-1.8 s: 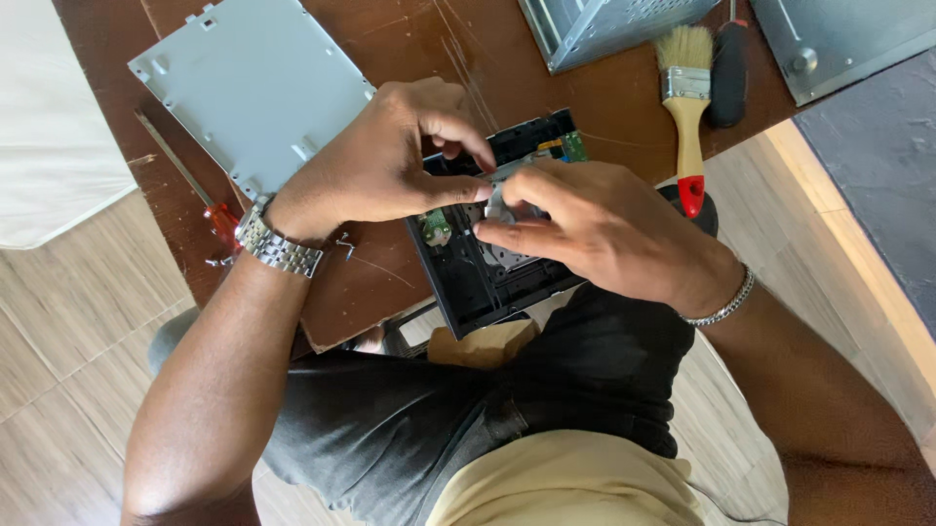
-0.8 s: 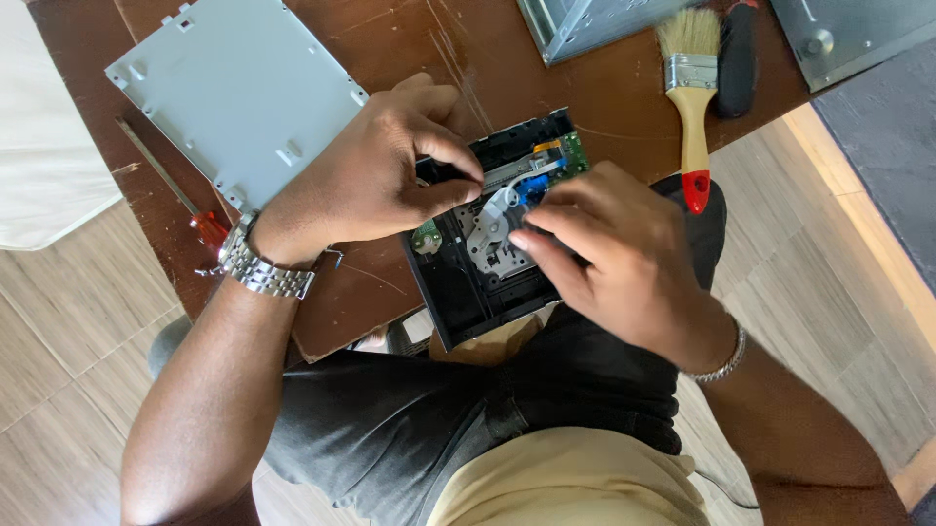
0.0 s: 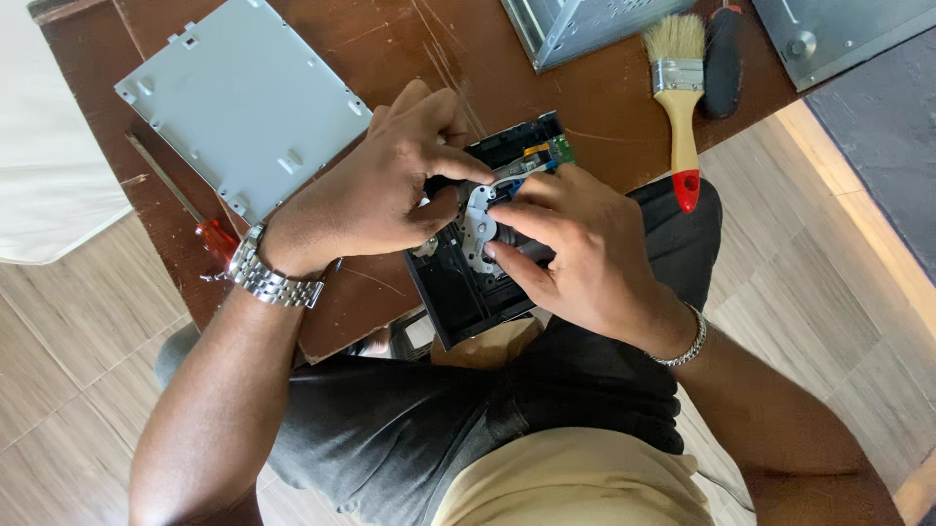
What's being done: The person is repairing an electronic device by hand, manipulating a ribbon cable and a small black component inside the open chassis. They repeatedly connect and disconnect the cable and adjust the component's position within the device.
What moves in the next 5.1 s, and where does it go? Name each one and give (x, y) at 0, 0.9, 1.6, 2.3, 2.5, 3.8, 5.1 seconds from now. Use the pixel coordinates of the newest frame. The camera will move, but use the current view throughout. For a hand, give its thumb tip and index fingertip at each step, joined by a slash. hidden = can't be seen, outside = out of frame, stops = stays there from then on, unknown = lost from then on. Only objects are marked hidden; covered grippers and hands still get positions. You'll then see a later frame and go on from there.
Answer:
spindle motor on metal bracket: (480, 229) (482, 225) (510, 222) (505, 187) (507, 187) (463, 197) (471, 117)
left hand: (446, 194)/(500, 189) (487, 192)/(477, 197) (512, 202)/(488, 193) (514, 188)/(508, 201) (519, 187)/(505, 200) (508, 170)/(479, 214) (478, 117)/(487, 53)
right hand: (488, 241)/(494, 213) (499, 198)/(509, 197) (521, 187)/(530, 185) (544, 157)/(549, 175) (542, 153)/(551, 167) (509, 262)/(514, 240) (521, 176)/(505, 163)

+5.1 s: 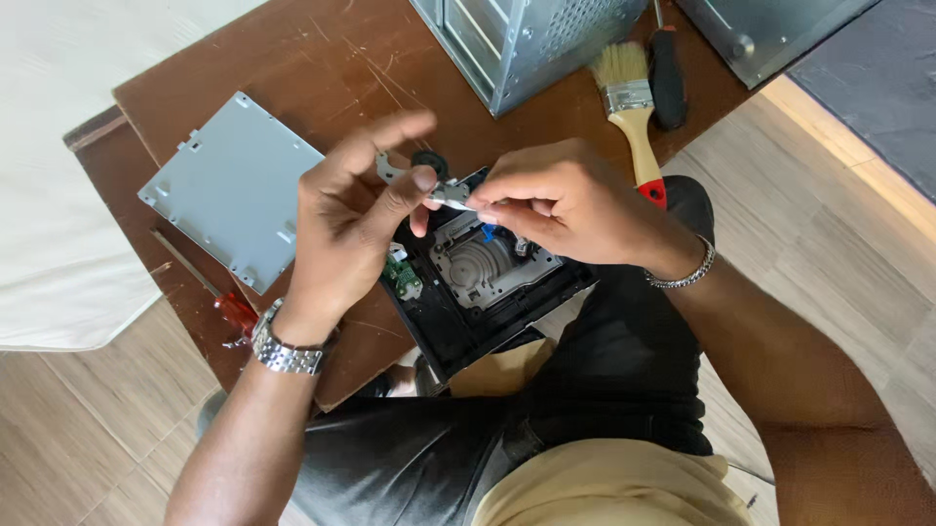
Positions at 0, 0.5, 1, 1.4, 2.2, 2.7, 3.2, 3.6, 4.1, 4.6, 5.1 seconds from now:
spindle motor on metal bracket: (427, 175) (435, 202) (431, 218) (432, 217) (450, 238) (445, 228) (458, 226) (466, 231) (473, 239) (471, 251) (472, 240)
left hand: (430, 176)/(430, 121) (455, 203)/(426, 240) (448, 205)/(414, 254) (443, 196)/(406, 259) (488, 250)/(417, 260) (485, 233)/(402, 259) (499, 229)/(429, 254) (503, 235)/(429, 262) (446, 185)/(391, 245) (462, 205)/(446, 230) (471, 227)/(456, 235)
right hand: (482, 217)/(467, 207) (481, 200)/(484, 190) (493, 222)/(465, 191) (474, 234)/(470, 210) (438, 191)/(501, 208) (482, 185)/(489, 203) (509, 227)/(492, 202) (471, 275)/(478, 218) (494, 248)/(486, 215) (493, 259)/(483, 230) (495, 253)/(497, 238)

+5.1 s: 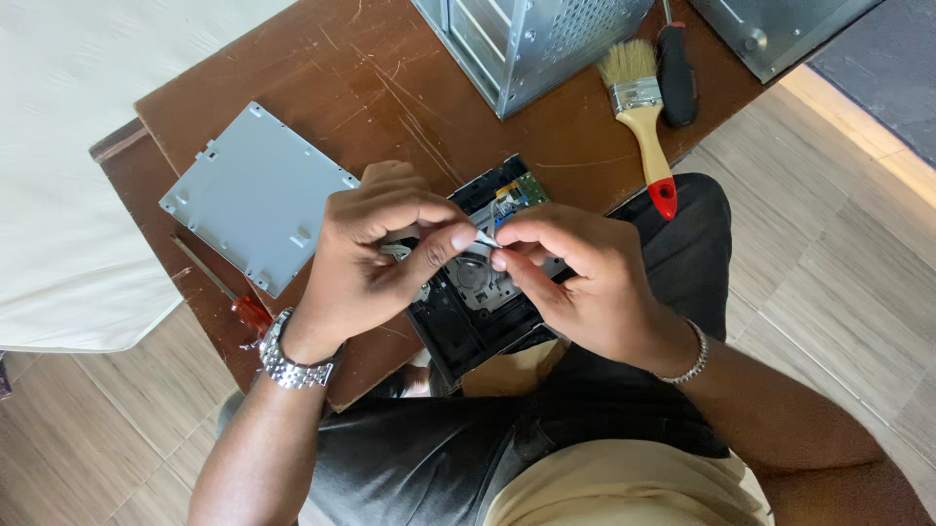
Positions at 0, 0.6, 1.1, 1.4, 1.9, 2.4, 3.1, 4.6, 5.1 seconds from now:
spindle motor on metal bracket: (475, 243) (472, 261) (472, 247) (475, 245) (478, 247) (486, 242) (478, 257) (471, 272) (471, 273)
left hand: (474, 230)/(459, 238) (505, 312)/(485, 232) (512, 298)/(472, 205) (512, 287)/(469, 195) (519, 278)/(469, 203) (533, 285)/(474, 204) (456, 226)/(454, 228) (459, 237)/(450, 231) (467, 244)/(448, 229)
right hand: (498, 255)/(501, 241) (496, 251)/(494, 248) (500, 249)/(483, 234) (512, 262)/(509, 243) (511, 259)/(516, 255) (495, 236)/(495, 219) (484, 243)/(486, 236) (483, 257)/(481, 257) (480, 255)/(479, 254)

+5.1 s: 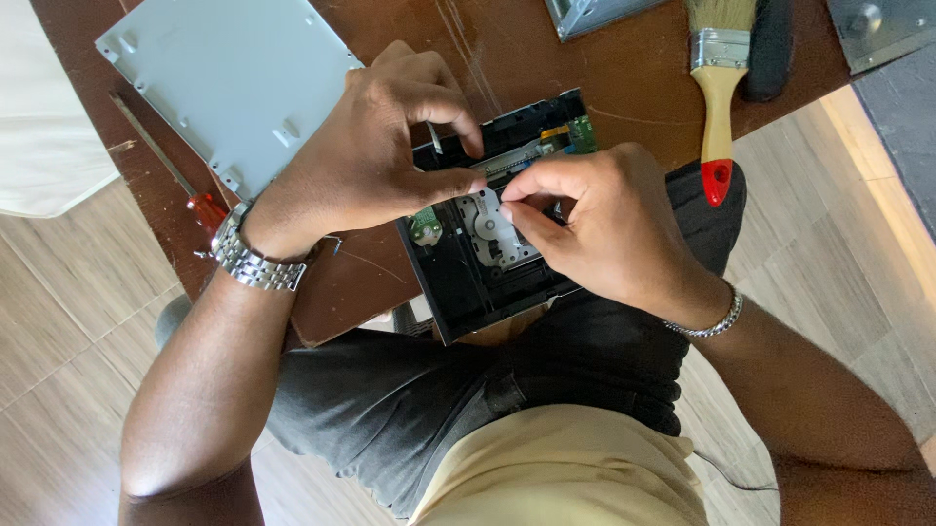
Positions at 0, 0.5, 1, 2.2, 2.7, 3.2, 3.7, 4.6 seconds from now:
white ribbon cable with blue tip: (434, 139) (435, 136) hidden hidden hidden hidden (459, 100) (462, 95)
left hand: (492, 186)/(476, 164) (496, 186)/(475, 162) (498, 167)/(481, 158) (479, 172)/(478, 154) (478, 187)/(468, 162) (472, 187)/(470, 163) (492, 186)/(488, 190) (496, 189)/(476, 190)
right hand: (505, 204)/(504, 201) (505, 271)/(504, 231) (510, 254)/(509, 229) (508, 254)/(513, 236) (512, 253)/(513, 230) (524, 247)/(519, 234) (516, 243)/(511, 222) (510, 243)/(504, 231)

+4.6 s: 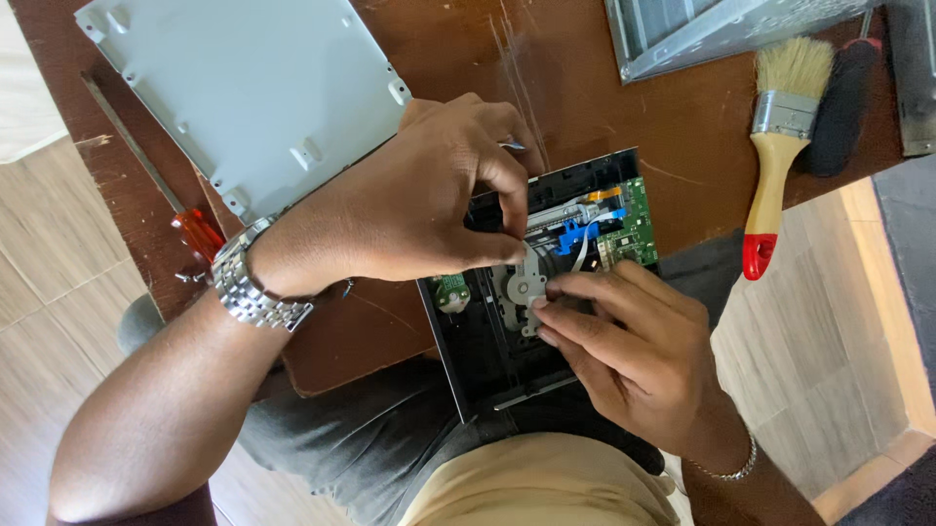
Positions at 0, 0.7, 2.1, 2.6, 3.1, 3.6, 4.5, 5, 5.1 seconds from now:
white ribbon cable with blue tip: (509, 146) (499, 158) (494, 154) (494, 156) (500, 159) (501, 158) (493, 168) stops
left hand: (534, 256)/(511, 255) (534, 286)/(523, 264) (534, 278)/(517, 265) (532, 278)/(520, 265) (536, 272)/(542, 259) (543, 269)/(538, 259) (537, 278)/(528, 267) (533, 281)/(521, 271) (531, 280)/(519, 267)
right hand: (544, 322)/(540, 309) (547, 314)/(554, 298) (569, 314)/(570, 312) (591, 343)/(594, 327) (565, 371)/(586, 349) (551, 386)/(567, 348) (539, 378)/(543, 335) (533, 333)/(537, 298) (531, 329)/(534, 296)

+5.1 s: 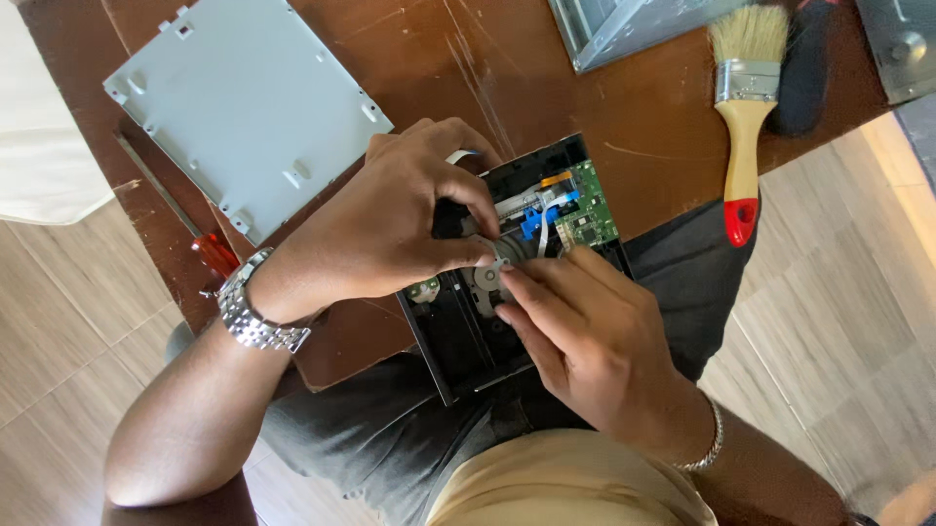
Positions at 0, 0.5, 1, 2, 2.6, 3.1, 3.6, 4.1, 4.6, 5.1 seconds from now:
spindle motor on metal bracket: (493, 273) (490, 277) (491, 276) (492, 280) (492, 294) (518, 283) (533, 280) (519, 269) (506, 271) (501, 278)
white ribbon cable with blue tip: (455, 156) (471, 157) hidden hidden hidden hidden hidden (457, 238) (467, 195) (473, 251)
left hand: (504, 261)/(492, 250) (503, 256)/(489, 250) (500, 244)/(502, 235) (490, 256)/(487, 248) (499, 274)/(524, 225) (512, 259)/(465, 264) (529, 247)/(485, 265) (498, 255)/(509, 229) (461, 215)/(505, 188) (497, 283)/(523, 247)
right hand: (502, 303)/(504, 273) (496, 310)/(504, 299) (584, 317)/(578, 294) (494, 293)/(509, 280) (518, 308)/(526, 301) (514, 306)/(513, 309) (531, 296)/(530, 255) (520, 293)/(521, 267) (513, 299)/(511, 265) (521, 293)/(517, 281)

